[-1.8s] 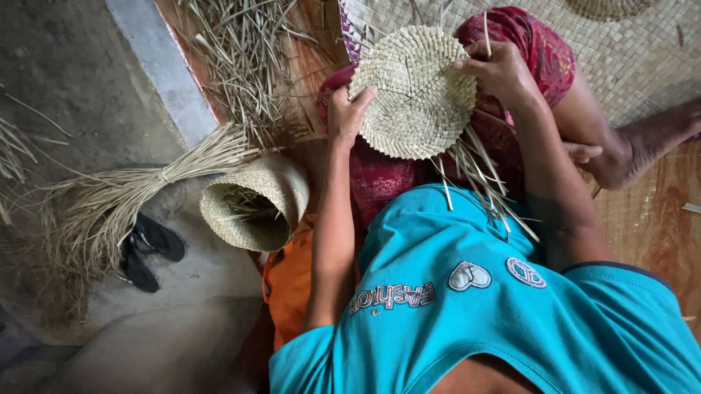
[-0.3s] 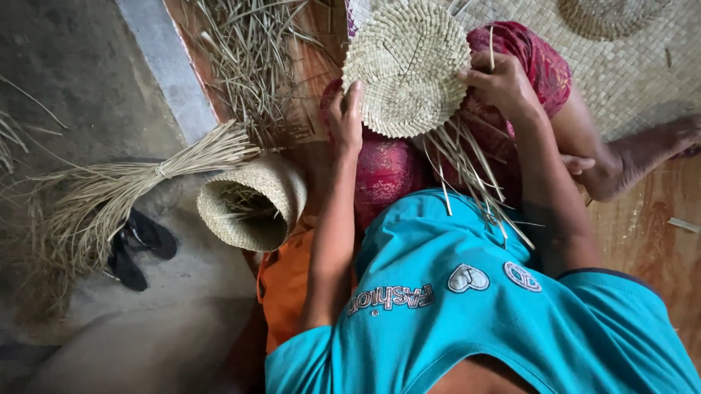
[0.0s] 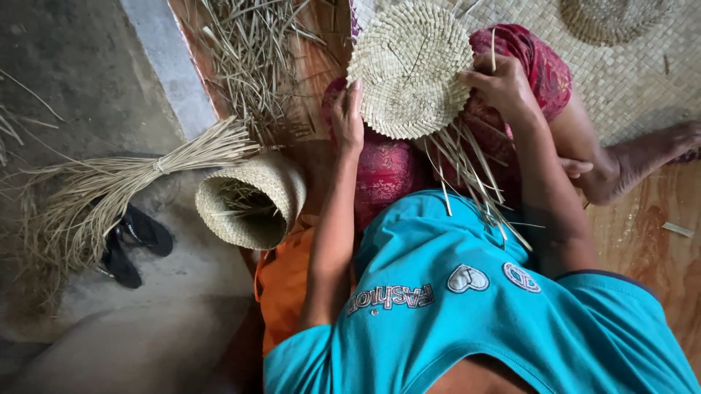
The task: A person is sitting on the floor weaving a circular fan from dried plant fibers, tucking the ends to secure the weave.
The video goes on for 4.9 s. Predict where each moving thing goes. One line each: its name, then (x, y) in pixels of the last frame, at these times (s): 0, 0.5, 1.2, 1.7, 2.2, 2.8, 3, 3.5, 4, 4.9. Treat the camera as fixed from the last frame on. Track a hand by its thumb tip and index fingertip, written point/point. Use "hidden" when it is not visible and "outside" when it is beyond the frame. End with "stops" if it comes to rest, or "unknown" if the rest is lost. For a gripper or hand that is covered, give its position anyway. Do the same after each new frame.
left hand: (353, 89)/(359, 79) (367, 90)/(367, 89) (359, 89)/(362, 84) (365, 88)/(364, 88) (357, 87)/(364, 84) (345, 85)/(355, 76) (350, 84)/(359, 71) (370, 88)/(369, 96) (352, 85)/(361, 74) (370, 96)/(367, 85)

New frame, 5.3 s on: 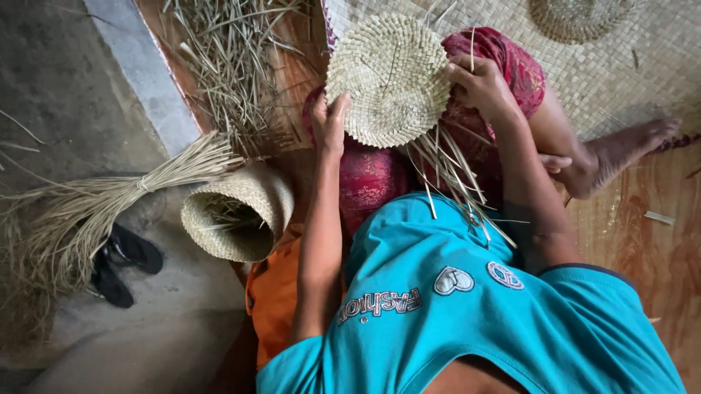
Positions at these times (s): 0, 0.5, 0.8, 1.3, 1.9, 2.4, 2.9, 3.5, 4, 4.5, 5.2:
round woven fiber fan: (388, 80) (392, 81) (393, 81) (389, 79) (385, 75) (388, 78) (388, 82) (387, 81) (381, 63) stops
left hand: (346, 97)/(343, 83) (348, 97)/(344, 82) (348, 98)/(342, 85) (334, 93)/(338, 87) (328, 94)/(334, 88) (337, 93)/(339, 92) (338, 93)/(342, 92) (337, 94)/(343, 97) (337, 93)/(330, 92) (366, 99)/(355, 103) (361, 100)/(354, 99)
right hand: (447, 69)/(442, 76) (442, 74)/(444, 78) (441, 74)/(445, 78) (445, 72)/(442, 72) (450, 62)/(450, 73) (447, 74)/(448, 65) (444, 75)/(448, 66) (444, 80)/(447, 66) stops

